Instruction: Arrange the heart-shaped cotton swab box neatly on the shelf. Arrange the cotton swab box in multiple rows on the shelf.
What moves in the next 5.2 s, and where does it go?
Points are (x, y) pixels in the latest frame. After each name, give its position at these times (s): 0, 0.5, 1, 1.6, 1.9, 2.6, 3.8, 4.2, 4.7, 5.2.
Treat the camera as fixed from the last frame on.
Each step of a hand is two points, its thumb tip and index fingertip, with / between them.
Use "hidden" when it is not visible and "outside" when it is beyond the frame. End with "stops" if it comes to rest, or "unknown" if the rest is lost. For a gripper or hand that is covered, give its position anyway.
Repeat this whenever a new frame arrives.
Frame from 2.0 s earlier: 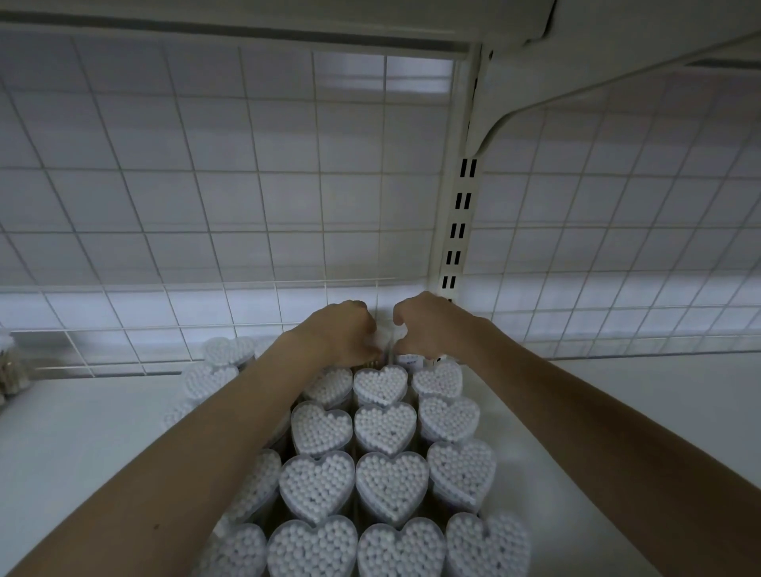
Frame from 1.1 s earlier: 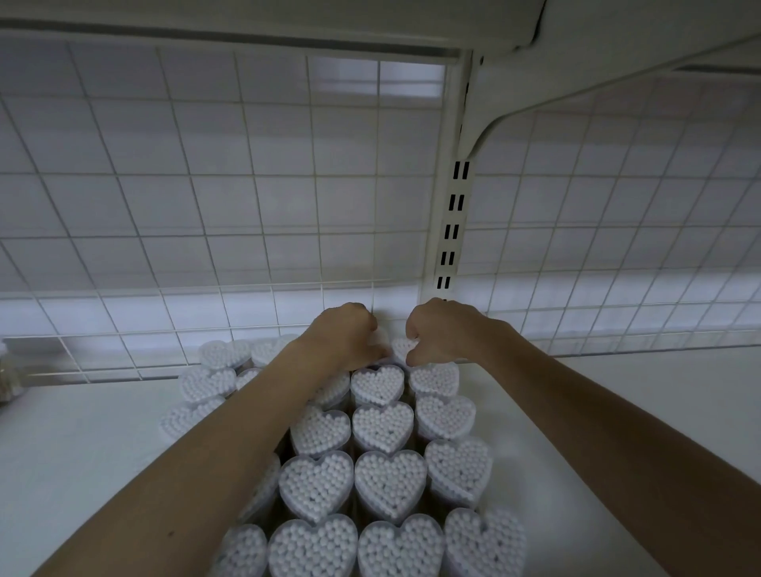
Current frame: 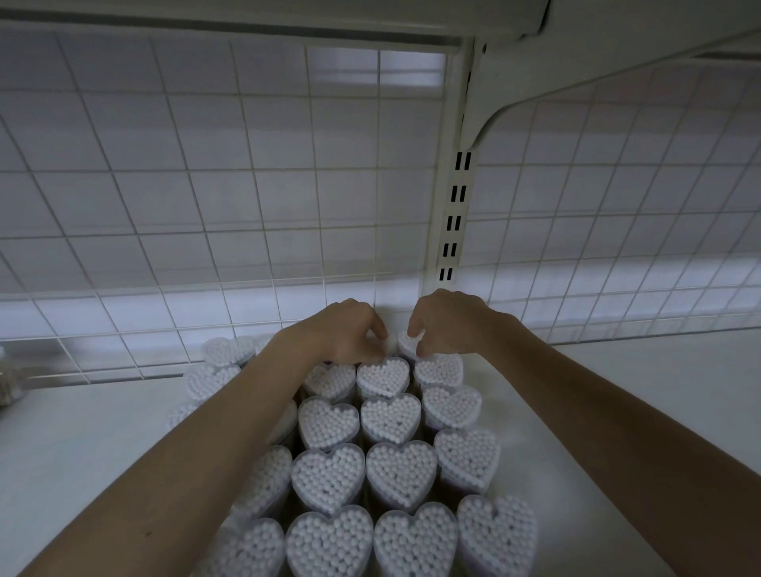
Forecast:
left hand: (383, 351)/(387, 331) (379, 345)/(379, 332) (373, 384)/(377, 362) outside outside outside outside outside outside outside
right hand: (423, 343)/(417, 332) (426, 331)/(416, 330) (451, 366)/(436, 357) outside outside outside outside outside outside outside

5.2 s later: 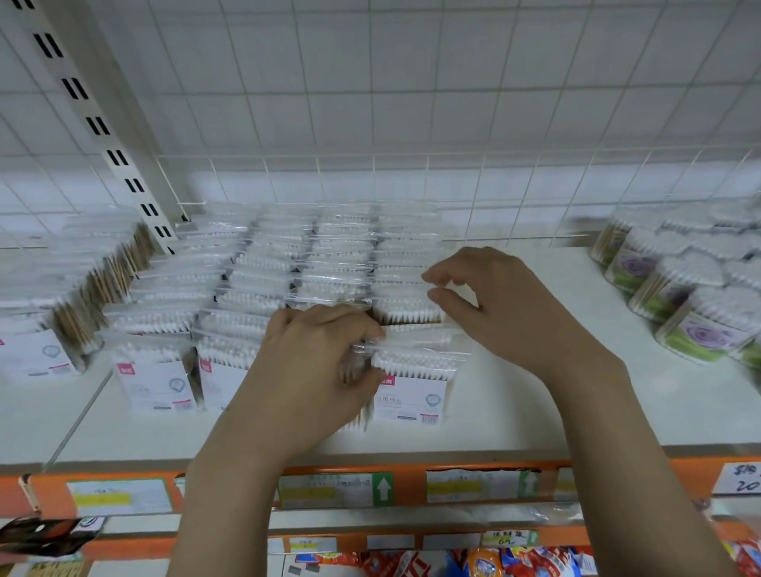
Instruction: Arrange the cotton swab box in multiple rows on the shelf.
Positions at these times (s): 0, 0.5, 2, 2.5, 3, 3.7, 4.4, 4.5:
cotton swab packet with white label: (408, 309) (414, 294) (416, 302) (413, 314) stops
left hand: (388, 365)/(386, 338) (386, 370)/(390, 336) (397, 376)/(389, 341) (407, 345)/(391, 310) (377, 278)/(377, 271) (389, 284)/(387, 304) (381, 283)/(386, 284) (383, 274)/(385, 284)
right hand: (433, 287)/(421, 275) (429, 256)/(423, 265) (420, 273)/(407, 271) (441, 292)/(427, 284) (441, 281)/(416, 284) (417, 261)/(409, 253) (439, 249)/(419, 234) (441, 253)/(413, 244)

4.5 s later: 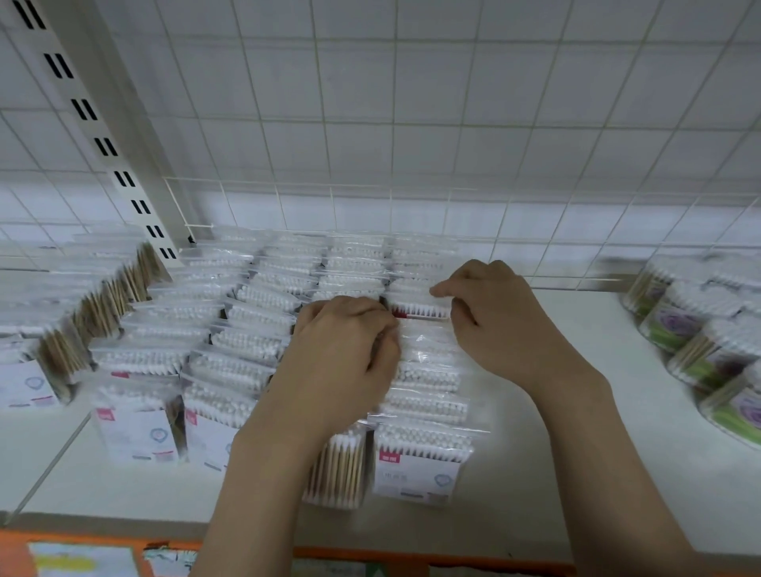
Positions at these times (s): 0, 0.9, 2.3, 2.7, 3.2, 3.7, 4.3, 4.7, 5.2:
cotton swab packet with white label: hidden hidden (416, 268) (434, 247) (443, 232) (435, 238) (420, 275) (428, 281) (432, 283)
left hand: (393, 328)/(395, 332) (413, 294)/(411, 278) (416, 299)/(408, 289) (413, 301)/(408, 283) (414, 302)/(408, 283) (412, 301)/(405, 287) (415, 298)/(403, 293) (412, 279)/(403, 266) (408, 286)/(394, 292)
right hand: (458, 300)/(429, 287) (469, 296)/(423, 274) (438, 256)/(429, 261) (454, 202)/(445, 213) (466, 187)/(469, 202) (466, 191)/(451, 178) (428, 255)/(412, 260) (441, 251)/(413, 263) (428, 243)/(426, 241)

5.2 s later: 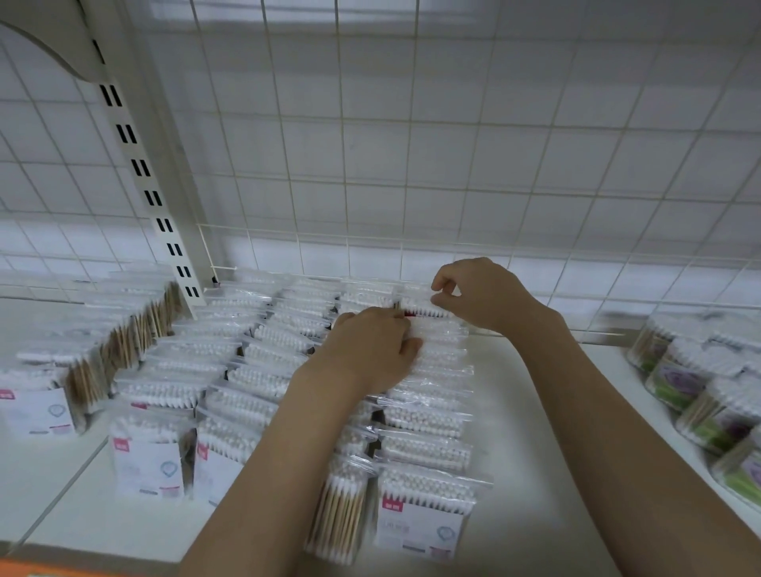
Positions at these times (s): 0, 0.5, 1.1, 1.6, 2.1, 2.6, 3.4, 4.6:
cotton swab packet with white label: hidden hidden (420, 294) (416, 296) (431, 281) (443, 269) (420, 286) (414, 294)
left hand: (416, 332)/(402, 337) (419, 333)/(410, 324) (422, 322)/(410, 320) (422, 324)/(408, 324) (421, 324)/(405, 330) (421, 325)/(409, 329) (423, 325)/(413, 318) (389, 348)/(378, 331)
right hand: (435, 292)/(433, 289) (443, 272)/(436, 285) (445, 288)/(427, 294) (426, 290)/(430, 288) (447, 250)/(445, 259) (465, 224)/(463, 230) (439, 258)/(436, 267) (431, 282)/(424, 275)

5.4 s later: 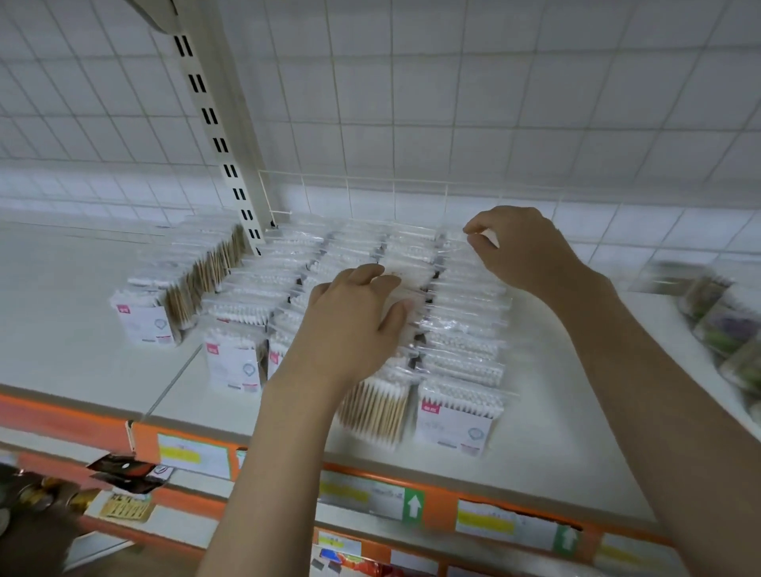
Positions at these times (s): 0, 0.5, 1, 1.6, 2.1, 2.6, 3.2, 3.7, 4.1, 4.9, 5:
cotton swab packet with white label: (376, 409) (376, 409) (369, 403) (342, 428) (360, 405) (367, 402) (369, 399) (373, 403) (372, 405) (378, 407) (378, 408)
left hand: (404, 296)/(400, 266) (310, 343)/(333, 325) (302, 384)/(317, 335) (307, 371)/(317, 330) (305, 380)/(314, 333) (329, 379)/(338, 340) (344, 390)/(351, 339) (347, 392)/(353, 350) (343, 393)/(351, 353) (356, 350)/(361, 333) (357, 351)/(362, 334)
right hand: (476, 230)/(466, 230) (385, 349)/(381, 340) (372, 360)/(365, 357) (362, 375)/(349, 383) (378, 378)/(361, 370) (378, 374)/(367, 364) (386, 356)/(383, 342) (397, 331)/(389, 319) (395, 320)/(390, 324) (394, 283)/(391, 282) (388, 281)/(389, 275)

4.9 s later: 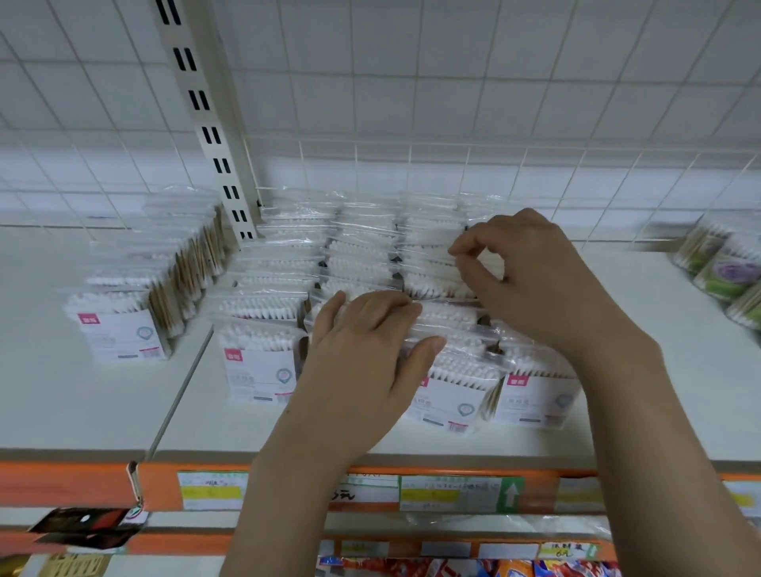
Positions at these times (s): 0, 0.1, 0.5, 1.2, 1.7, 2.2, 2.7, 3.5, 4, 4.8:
cotton swab packet with white label: (436, 287) (436, 287) (434, 287) (492, 204) (465, 233) (455, 264) (455, 281) stops
cotton swab packet with white label: hidden hidden hidden hidden hidden hidden hidden (439, 247) (426, 252) (455, 181)
left hand: (435, 332)/(415, 314) (434, 332)/(415, 315) (435, 333)/(415, 317) (442, 331)/(417, 318) (445, 326)/(419, 314) (441, 315)/(420, 304) (411, 266)/(408, 258) (424, 262)/(415, 283) stops
right hand: (458, 252)/(447, 252) (445, 252)/(440, 245) (435, 267)/(431, 276) (547, 185)/(533, 204) (504, 207)/(493, 192) (468, 232)/(447, 231) (466, 250)/(443, 249) (468, 222)/(448, 220) (434, 231)/(424, 236) (486, 154)/(484, 168)

